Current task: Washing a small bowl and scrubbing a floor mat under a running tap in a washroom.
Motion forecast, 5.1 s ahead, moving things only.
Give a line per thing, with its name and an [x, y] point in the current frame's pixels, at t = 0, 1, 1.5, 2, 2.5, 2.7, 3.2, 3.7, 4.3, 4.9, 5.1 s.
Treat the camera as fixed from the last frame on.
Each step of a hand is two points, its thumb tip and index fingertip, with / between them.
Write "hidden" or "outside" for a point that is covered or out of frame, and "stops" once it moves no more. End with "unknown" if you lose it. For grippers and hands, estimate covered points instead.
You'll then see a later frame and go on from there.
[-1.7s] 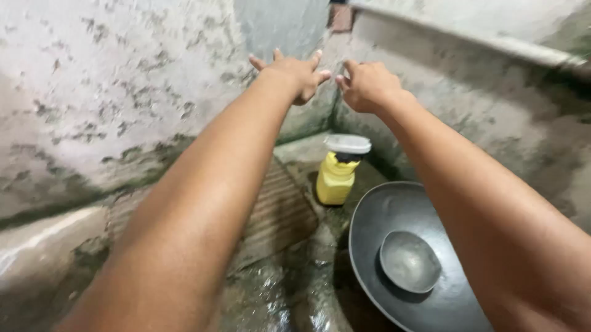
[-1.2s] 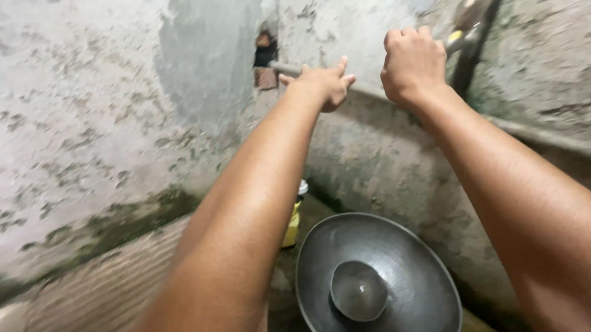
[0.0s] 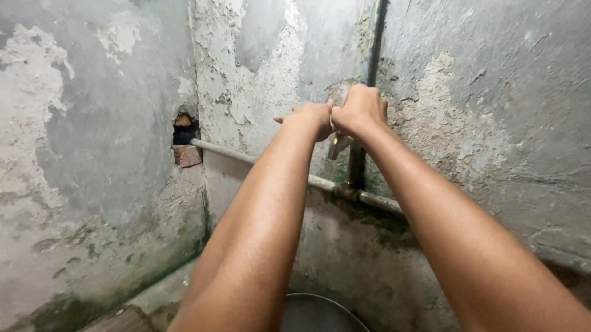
metal tap handle: [355, 107] [351, 115] [349, 113] [347, 115] [341, 113] [340, 115] [342, 118] [338, 115] [345, 116] hidden hidden
left hand: [329, 127]/[330, 107] [321, 141]/[325, 122] [328, 144]/[329, 123] [304, 145]/[311, 126] [308, 144]/[327, 122] [309, 140]/[315, 116] [315, 157]/[314, 114] [317, 158]/[314, 117] [311, 180]/[305, 143] [318, 230]/[314, 210] [310, 255]/[310, 240]
right hand: [335, 110]/[349, 114] [332, 132]/[354, 123] [336, 117]/[359, 109] [329, 124]/[347, 124] [323, 112]/[347, 112] [323, 111]/[337, 115] [322, 113]/[337, 121] [322, 117]/[337, 121] [325, 123]/[356, 107] [346, 220]/[354, 227] [331, 280]/[336, 286]

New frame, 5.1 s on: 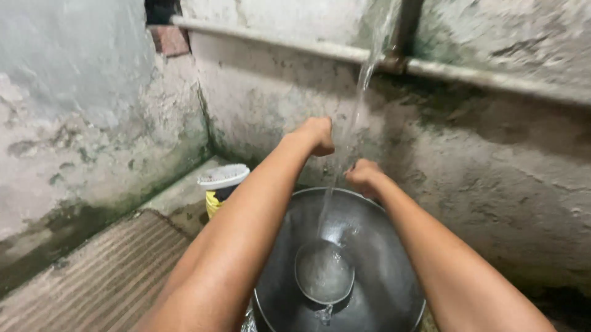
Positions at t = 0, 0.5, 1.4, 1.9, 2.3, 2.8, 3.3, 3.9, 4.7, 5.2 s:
small metal bowl: [324, 272] [324, 272] [309, 268] [298, 250] [292, 230] [301, 241] [295, 235] [291, 244] [192, 286] [10, 301]
left hand: [324, 147]/[323, 132] [324, 211]/[327, 204] [299, 259]/[302, 254] [294, 245]/[295, 243] [293, 225]/[293, 213] [303, 243]/[286, 229] [301, 241]/[297, 236] [295, 240]/[294, 239] [239, 240]/[243, 231] [109, 253]/[121, 239]
right hand: [344, 175]/[349, 181] [319, 232]/[314, 231] [334, 253]/[331, 251] [340, 233]/[339, 232] [336, 212]/[337, 208] [333, 236]/[340, 239] [340, 228]/[344, 225] [341, 234]/[347, 240] [285, 215]/[294, 227] [178, 208]/[189, 222]

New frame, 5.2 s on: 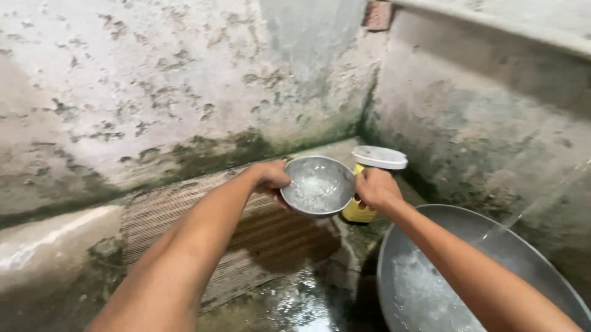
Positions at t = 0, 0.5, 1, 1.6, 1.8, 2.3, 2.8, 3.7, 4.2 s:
small metal bowl: [317, 186] [274, 160] [259, 152] [259, 152] [258, 155] [258, 153] [260, 155] [207, 170] [220, 176]
left hand: [288, 187]/[296, 181] [250, 161]/[250, 163] [239, 156]/[235, 153] [249, 158]/[238, 157] [247, 158]/[238, 161] [264, 158]/[235, 162] [258, 160]/[239, 161] [208, 177]/[186, 178] [219, 182]/[197, 182]
right hand: [359, 176]/[359, 193] [308, 166]/[319, 162] [296, 188]/[306, 179] [267, 181]/[277, 172] [268, 182]/[279, 172] [270, 184]/[279, 175] [268, 177]/[275, 161] [221, 194]/[230, 183] [225, 203]/[234, 191]

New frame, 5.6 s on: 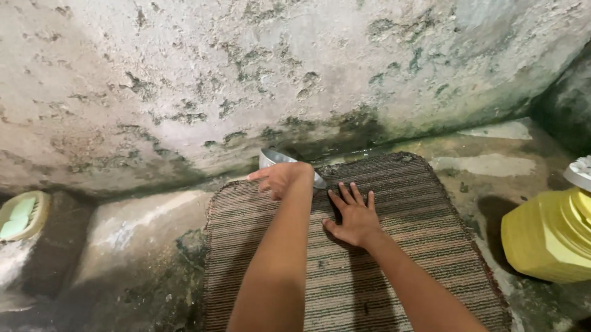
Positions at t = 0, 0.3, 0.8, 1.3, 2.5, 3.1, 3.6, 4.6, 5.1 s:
small metal bowl: [292, 170] [304, 174] [285, 164] [249, 165] [348, 132] [540, 92] outside outside outside
left hand: [297, 167]/[244, 180] [308, 165]/[247, 177] [281, 156]/[256, 152] [236, 161]/[221, 129] [342, 100]/[346, 75] [540, 28]/outside outside outside outside
right hand: [324, 222]/[332, 192] [320, 206]/[340, 174] [317, 192]/[325, 159] [314, 214]/[313, 204] [364, 182]/[373, 155] [563, 134]/[573, 135] outside outside outside

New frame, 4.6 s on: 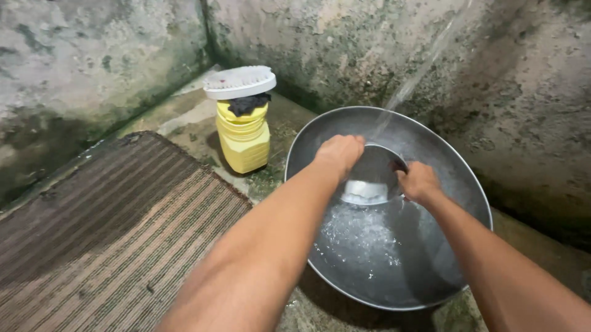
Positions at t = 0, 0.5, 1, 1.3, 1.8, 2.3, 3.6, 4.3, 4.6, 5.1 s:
small metal bowl: [371, 174] [358, 192] [356, 187] [348, 171] [284, 164] [7, 221] outside outside outside outside
left hand: [347, 154]/[353, 147] [328, 186]/[337, 165] [323, 168]/[319, 167] [307, 168]/[304, 144] [240, 175]/[236, 145] outside outside outside outside outside
right hand: [397, 171]/[402, 181] [377, 184]/[384, 187] [377, 186]/[389, 197] [371, 174]/[380, 179] [327, 165]/[340, 160] [122, 163]/[137, 165] outside outside outside [12, 248]/[23, 245]

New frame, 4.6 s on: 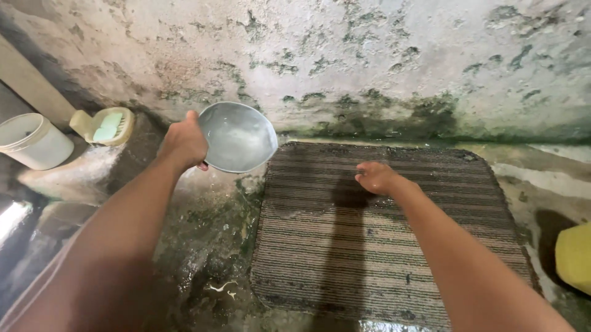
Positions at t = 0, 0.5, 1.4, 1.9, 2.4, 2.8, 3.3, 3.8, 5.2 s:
small metal bowl: [235, 137] [237, 174] [280, 230] [401, 245] outside outside outside hidden hidden
left hand: [195, 133]/[196, 127] [203, 156]/[209, 144] [269, 192]/[278, 180] [402, 204]/[406, 197] outside/[585, 256] outside outside unknown
right hand: [357, 177]/[359, 167] [376, 182]/[373, 182] [384, 198]/[388, 190] [473, 211]/[472, 198] outside outside unknown

